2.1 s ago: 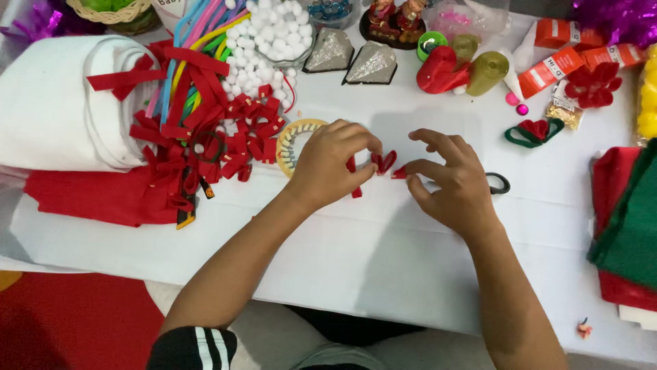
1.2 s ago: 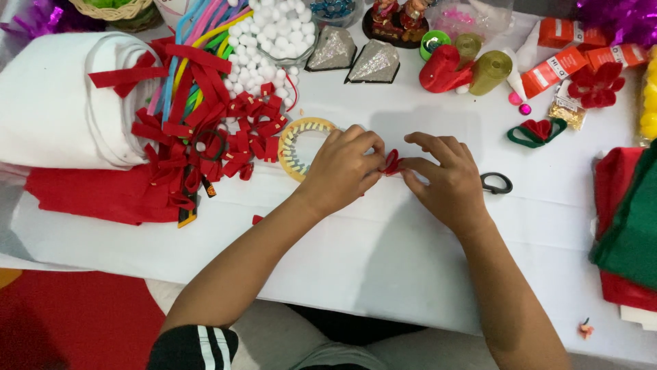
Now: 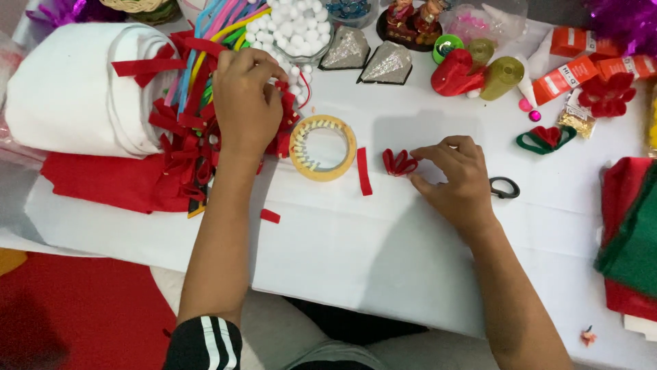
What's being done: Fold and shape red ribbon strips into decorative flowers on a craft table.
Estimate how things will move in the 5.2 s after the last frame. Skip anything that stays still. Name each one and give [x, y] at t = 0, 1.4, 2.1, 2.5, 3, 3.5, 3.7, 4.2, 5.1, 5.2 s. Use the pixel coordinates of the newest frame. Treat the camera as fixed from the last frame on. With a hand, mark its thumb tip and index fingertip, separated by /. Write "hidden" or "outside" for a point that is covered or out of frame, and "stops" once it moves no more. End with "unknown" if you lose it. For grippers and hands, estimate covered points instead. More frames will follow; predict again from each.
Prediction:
red ribbon loop: hidden hidden hidden hidden hidden hidden [268, 76] [273, 72] [361, 135] [388, 166]
left hand: [261, 86]/[284, 82] [278, 109]/[281, 108] [245, 60]/[245, 51] [233, 87]/[254, 66] [283, 124]/[281, 126] [267, 83]/[264, 72] [261, 74]/[260, 73] [254, 69]/[266, 63] [360, 123]/[364, 101] [390, 156]/[395, 130]
right hand: [417, 170]/[416, 154] [430, 162]/[420, 156] [426, 161]/[418, 158] [426, 162]/[417, 159] [427, 162]/[419, 160] [423, 165]/[416, 163] [425, 164]/[417, 164] [424, 164]/[417, 163] [427, 161]/[426, 158] [404, 172]/[418, 160]

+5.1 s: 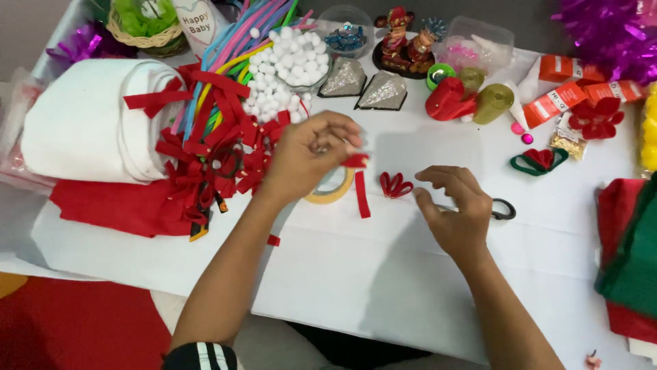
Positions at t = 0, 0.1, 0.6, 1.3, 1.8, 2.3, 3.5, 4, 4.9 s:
red ribbon loop: [355, 161] [381, 190] [410, 204] [403, 216] [393, 214] [393, 217] [383, 215] [381, 215] [377, 213]
left hand: [354, 150]/[357, 129] [383, 180]/[387, 157] [400, 192]/[406, 174] [378, 170]/[387, 161] [382, 178]/[392, 172] [381, 202]/[386, 205] [367, 205]/[376, 210] [366, 203]/[376, 205] [379, 224]/[367, 209]
right hand: [420, 185]/[419, 182] [397, 196]/[410, 184] [395, 202]/[409, 196] [397, 225]/[397, 196] [385, 226]/[382, 203] [398, 227]/[395, 221] [390, 226]/[394, 219] [395, 219]/[398, 215] [395, 205]/[395, 203]

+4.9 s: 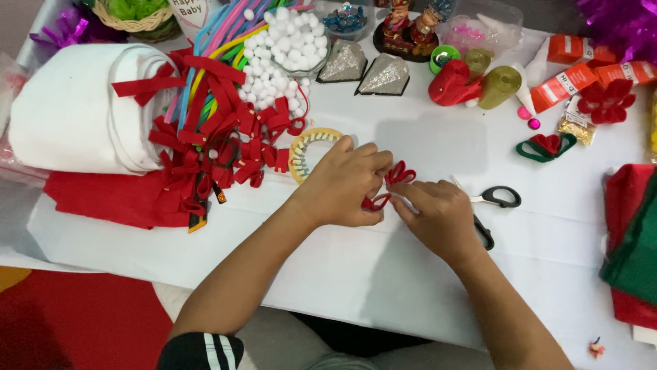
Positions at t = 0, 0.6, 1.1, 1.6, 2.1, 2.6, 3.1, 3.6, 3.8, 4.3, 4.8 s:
red ribbon loop: hidden hidden hidden hidden hidden [330, 134] [389, 208] [390, 204] [391, 199] [402, 183] hidden
left hand: [380, 213]/[367, 197] [376, 197]/[372, 182] [379, 194]/[373, 179] [376, 192]/[354, 171] [289, 131]/[273, 109] [329, 142]/[328, 129] [386, 214]/[393, 202] [385, 219]/[393, 200] [383, 209]/[391, 195] [400, 205]/[407, 168] [263, 98]/[265, 85]
right hand: [396, 193]/[396, 191] [421, 180]/[416, 178] [420, 181]/[415, 180] [422, 180]/[417, 178] [420, 176]/[417, 177] [423, 177]/[417, 172] [399, 203]/[401, 199] [405, 194]/[398, 197] [405, 192]/[401, 195] [416, 180]/[417, 178] [422, 174]/[417, 168]

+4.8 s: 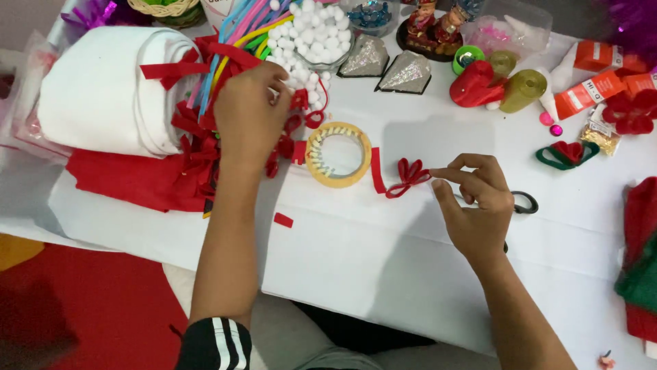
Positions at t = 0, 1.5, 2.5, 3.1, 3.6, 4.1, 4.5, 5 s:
red ribbon loop: hidden [302, 74] [408, 189] [421, 182] [419, 182] [419, 180] [422, 185] [419, 186]
left hand: [282, 91]/[285, 78] [283, 80]/[294, 67] [412, 198]/[420, 193] [401, 184]/[418, 165] [408, 183]/[415, 175] [414, 185]/[424, 173] [414, 187]/[423, 178] [413, 183]/[440, 174]
right hand: [438, 176]/[433, 170] [423, 187]/[418, 182] [422, 194]/[420, 175] [429, 185]/[437, 181] [424, 187]/[431, 174] [430, 182]/[435, 182] [421, 185]/[429, 185] [424, 187]/[427, 189]

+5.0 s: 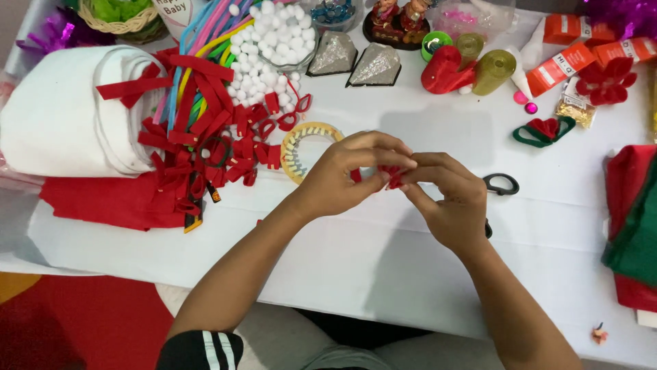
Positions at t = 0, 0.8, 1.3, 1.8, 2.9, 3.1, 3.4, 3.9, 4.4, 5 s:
red ribbon loop: [394, 178] [389, 182] [389, 183] [391, 186] [389, 178] [377, 161] [365, 151] [379, 167] [377, 166] [311, 101]
small peach tape scrap: hidden hidden hidden hidden [419, 182] [410, 191] [396, 205] [374, 228] [352, 251] [359, 253]
left hand: [388, 175]/[412, 164] [394, 188]/[397, 174] [397, 187]/[400, 173] [401, 191]/[400, 180] [393, 186]/[393, 170] [380, 167]/[378, 151] [372, 155]/[367, 140] [383, 171]/[384, 160] [383, 171]/[384, 158] [319, 103]/[302, 98]
right hand: [401, 178]/[403, 180] [411, 181]/[416, 186] [406, 180]/[410, 184] [414, 177]/[413, 186] [422, 178]/[420, 175] [390, 235]/[381, 242] [381, 237]/[374, 247] [363, 247]/[360, 258] [355, 252]/[345, 259] [308, 164]/[305, 172]

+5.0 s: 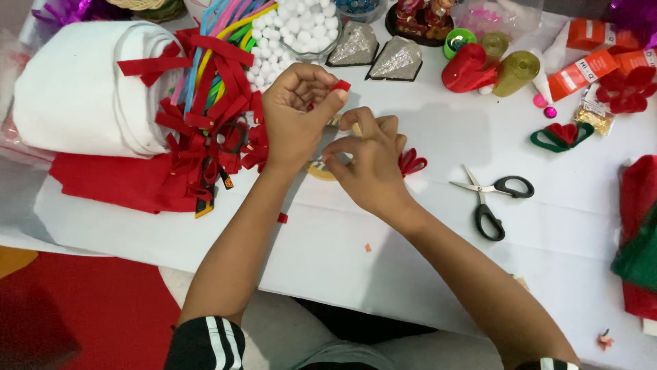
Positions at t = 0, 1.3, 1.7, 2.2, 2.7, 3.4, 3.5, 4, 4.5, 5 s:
red ribbon loop: [339, 87] [354, 96] [411, 152] [424, 168] [423, 170] [427, 163] [427, 165] [431, 167] stops
left hand: [346, 90]/[330, 84] [363, 103]/[339, 91] [421, 162]/[399, 146] [434, 179]/[414, 166] [434, 179]/[416, 167] [427, 168]/[415, 152] [426, 169]/[414, 153] [432, 173]/[417, 153] [426, 169]/[416, 155] [429, 172]/[419, 161]
right hand: [327, 154]/[323, 162] [352, 147]/[351, 146] [431, 160]/[466, 144] [435, 168]/[471, 157] [435, 167]/[473, 159] [438, 168]/[479, 153] [433, 169]/[479, 152] [438, 168]/[476, 147] [438, 163]/[448, 176] [434, 163]/[447, 176]

